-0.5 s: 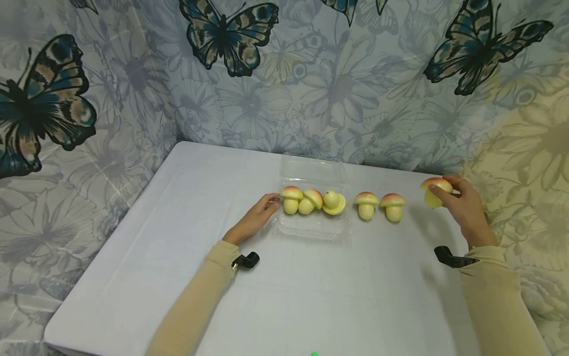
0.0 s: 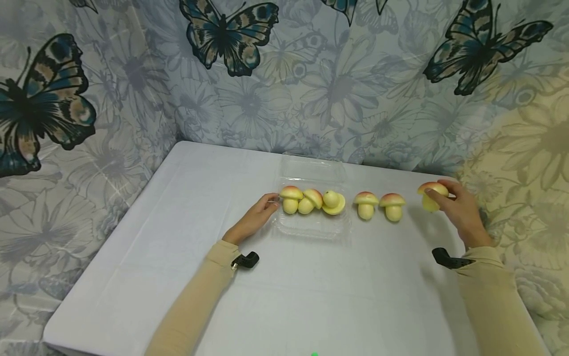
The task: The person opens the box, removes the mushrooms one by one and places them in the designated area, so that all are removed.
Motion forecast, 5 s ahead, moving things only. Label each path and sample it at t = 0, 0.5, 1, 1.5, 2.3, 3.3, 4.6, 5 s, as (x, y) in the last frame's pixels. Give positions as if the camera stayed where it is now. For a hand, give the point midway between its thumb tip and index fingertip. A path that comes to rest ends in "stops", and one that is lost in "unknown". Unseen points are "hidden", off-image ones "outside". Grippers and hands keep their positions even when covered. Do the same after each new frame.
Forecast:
yellow toy mushroom with red-tinted cap: (432, 195) (430, 198) (427, 202) (426, 205) (424, 208) stops
right hand: (442, 185) (440, 189) (438, 192) (436, 194) (435, 197) (434, 198) (437, 201) (444, 200)

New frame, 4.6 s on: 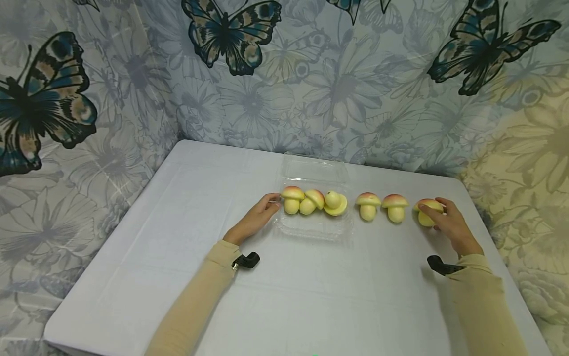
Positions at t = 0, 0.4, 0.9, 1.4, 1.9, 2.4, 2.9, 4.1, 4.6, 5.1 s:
right hand: (441, 202) (448, 202) (454, 193) (453, 182) (444, 174) (431, 171) (423, 166) (398, 159) (387, 160) (377, 159)

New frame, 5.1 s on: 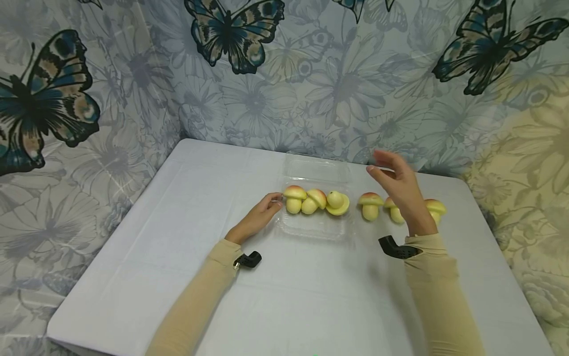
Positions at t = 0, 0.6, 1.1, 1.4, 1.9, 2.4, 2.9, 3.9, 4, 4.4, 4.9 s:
right hand: (380, 159) (368, 158) (358, 160) (349, 164) (342, 168) (337, 171) (332, 173) (322, 182) (322, 184) (320, 188) (320, 191)

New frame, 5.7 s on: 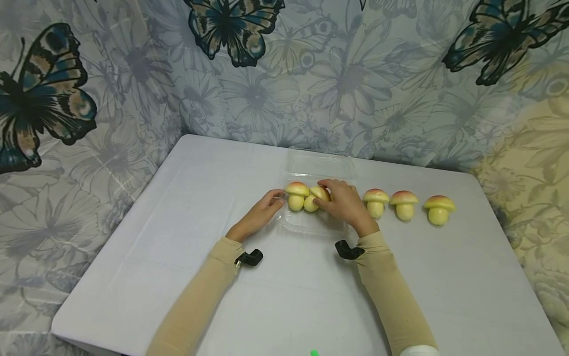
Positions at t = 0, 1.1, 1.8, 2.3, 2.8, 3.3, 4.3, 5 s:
yellow toy mushroom with red-tinted cap: (316, 199) (316, 199) (316, 200) (315, 199) (317, 194) (317, 190) (320, 187) (323, 186)
right hand: (324, 191) (327, 193) (324, 191) (324, 193) (324, 186) (325, 181) (327, 178) (331, 176)

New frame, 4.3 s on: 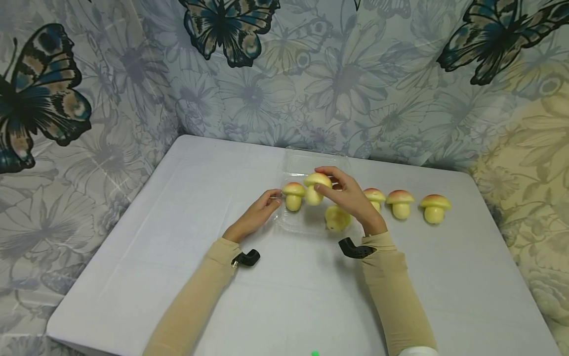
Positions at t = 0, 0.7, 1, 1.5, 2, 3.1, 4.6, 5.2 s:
yellow toy mushroom with red-tinted cap: (317, 187) (319, 186) (320, 186) (333, 192) (346, 194) (372, 202) (381, 216) (381, 220)
right hand: (323, 178) (327, 176) (328, 177) (340, 182) (354, 184) (380, 194) (391, 207) (389, 211)

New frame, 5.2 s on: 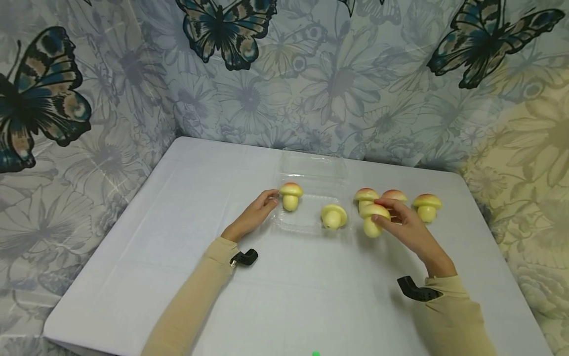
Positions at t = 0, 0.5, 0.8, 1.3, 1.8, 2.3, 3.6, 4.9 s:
yellow toy mushroom with red-tinted cap: (375, 219) (375, 225) (373, 229) (372, 232) (372, 233) stops
right hand: (383, 210) (382, 215) (381, 219) (379, 222) (380, 223) (380, 224) (379, 227) (381, 220)

